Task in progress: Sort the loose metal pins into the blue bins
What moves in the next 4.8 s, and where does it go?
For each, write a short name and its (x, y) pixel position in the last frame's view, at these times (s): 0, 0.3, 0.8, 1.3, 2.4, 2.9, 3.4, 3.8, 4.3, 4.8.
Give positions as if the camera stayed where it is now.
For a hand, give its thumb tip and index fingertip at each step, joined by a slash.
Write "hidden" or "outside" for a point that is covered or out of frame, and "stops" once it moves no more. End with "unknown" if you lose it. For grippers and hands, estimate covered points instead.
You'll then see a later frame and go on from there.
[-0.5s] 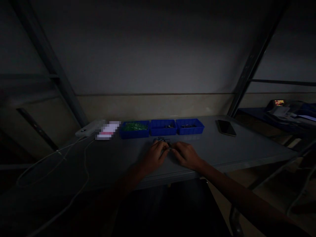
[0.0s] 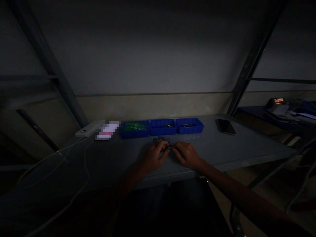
small metal pin: hidden hidden hidden hidden (168, 152) (169, 151) (169, 151) (175, 134) hidden hidden
left hand: (169, 151)/(169, 147) (166, 149)/(168, 150) (167, 150)/(168, 148) (155, 148)/(157, 146) (166, 154)/(169, 148) (166, 151)/(166, 153) (166, 151)/(166, 153) (163, 148)/(164, 145) (159, 149)/(158, 146) (156, 147)/(155, 147)
right hand: (173, 150)/(174, 152) (172, 153)/(171, 149) (172, 151)/(172, 151) (172, 121)/(175, 120) (171, 154)/(169, 152) (170, 155)/(169, 151) (169, 154)/(169, 152) (174, 136)/(174, 138) (169, 132)/(169, 131) (166, 140)/(166, 142)

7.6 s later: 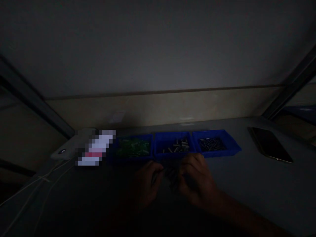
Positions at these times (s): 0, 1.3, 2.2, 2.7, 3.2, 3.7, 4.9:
small metal pin: (162, 170) (166, 177) hidden hidden hidden hidden hidden
small metal pin: hidden hidden (166, 170) (168, 176) (169, 178) (170, 178) (174, 170)
left hand: (161, 172)/(163, 173) (163, 174)/(165, 181) (163, 173)/(164, 171) (165, 174)/(168, 179) (167, 181)/(169, 179) (166, 181)/(168, 177) (174, 190)/(174, 178)
right hand: (183, 175)/(180, 177) (170, 186)/(168, 180) (184, 159)/(187, 160) (171, 180)/(171, 180) (173, 181)/(171, 181) (173, 179)/(172, 183) (179, 171)/(175, 171)

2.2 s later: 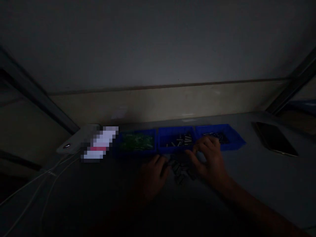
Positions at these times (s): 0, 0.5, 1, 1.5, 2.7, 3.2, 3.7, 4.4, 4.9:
small metal pin: (169, 163) (172, 169) (173, 170) (174, 170) (178, 162) hidden hidden hidden hidden
left hand: (167, 166)/(168, 164) (169, 166)/(172, 171) (172, 173)/(173, 171) (170, 173)/(172, 169) (178, 182)/(178, 170) (175, 181)/(179, 179) (168, 169)/(171, 163) (169, 169)/(171, 169) (170, 171)/(172, 165)
right hand: (188, 152)/(191, 153) (176, 172)/(175, 172) (177, 173)/(176, 173) (178, 171)/(176, 175) (183, 163)/(179, 164) (190, 148)/(189, 142) (178, 178)/(173, 172) (179, 177)/(175, 170) (178, 172)/(177, 173)

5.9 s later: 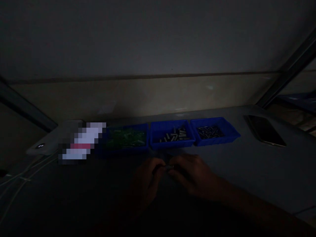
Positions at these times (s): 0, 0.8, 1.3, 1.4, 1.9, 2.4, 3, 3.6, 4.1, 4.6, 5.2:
small metal pin: hidden (162, 163) (168, 165) (167, 165) (166, 168) (168, 165) (169, 167) (168, 165) (169, 166) (170, 165) (175, 160)
left hand: (162, 166)/(165, 168) (160, 169)/(162, 163) (162, 164)/(165, 168) (162, 165)/(165, 169) (162, 164)/(162, 173) (162, 168)/(165, 165) stops
right hand: (170, 173)/(169, 170) (185, 144)/(184, 137) (172, 171)/(169, 167) (171, 171)/(170, 169) (170, 175)/(167, 166) (171, 169)/(169, 170) (173, 170)/(173, 175) (172, 171)/(170, 169) (170, 175)/(168, 165) (171, 171)/(173, 175) (178, 160)/(178, 164)

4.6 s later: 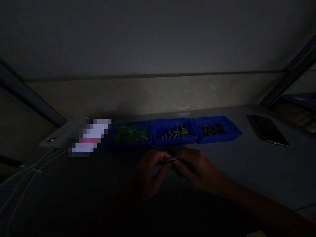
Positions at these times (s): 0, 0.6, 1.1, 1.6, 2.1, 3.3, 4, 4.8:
small metal pin: (172, 159) (177, 154) hidden hidden hidden hidden hidden hidden
left hand: (167, 164)/(169, 160) (165, 160)/(168, 159) (195, 179)/(193, 154) (192, 182)/(183, 170) (199, 182)/(191, 173) (204, 164)/(203, 158) (206, 164)/(203, 157) (207, 167)/(205, 160)
right hand: (174, 164)/(176, 169) (180, 155)/(180, 159) (186, 131)/(186, 130) (191, 170)/(191, 163) (201, 193)/(196, 178) (212, 157)/(208, 163) (209, 163)/(208, 165) (219, 160)/(213, 166)

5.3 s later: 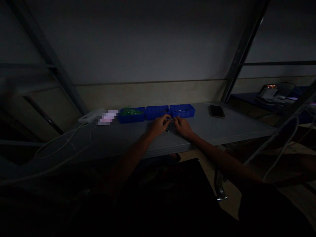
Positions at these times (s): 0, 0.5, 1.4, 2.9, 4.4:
left hand: (171, 121)/(171, 119) (170, 120)/(171, 120) (171, 122)/(170, 122) (165, 116)/(166, 117) (164, 116)/(165, 118)
right hand: (174, 119)/(173, 124) (172, 120)/(172, 122) (173, 119)/(172, 123) (167, 118)/(167, 122) (167, 120)/(167, 116)

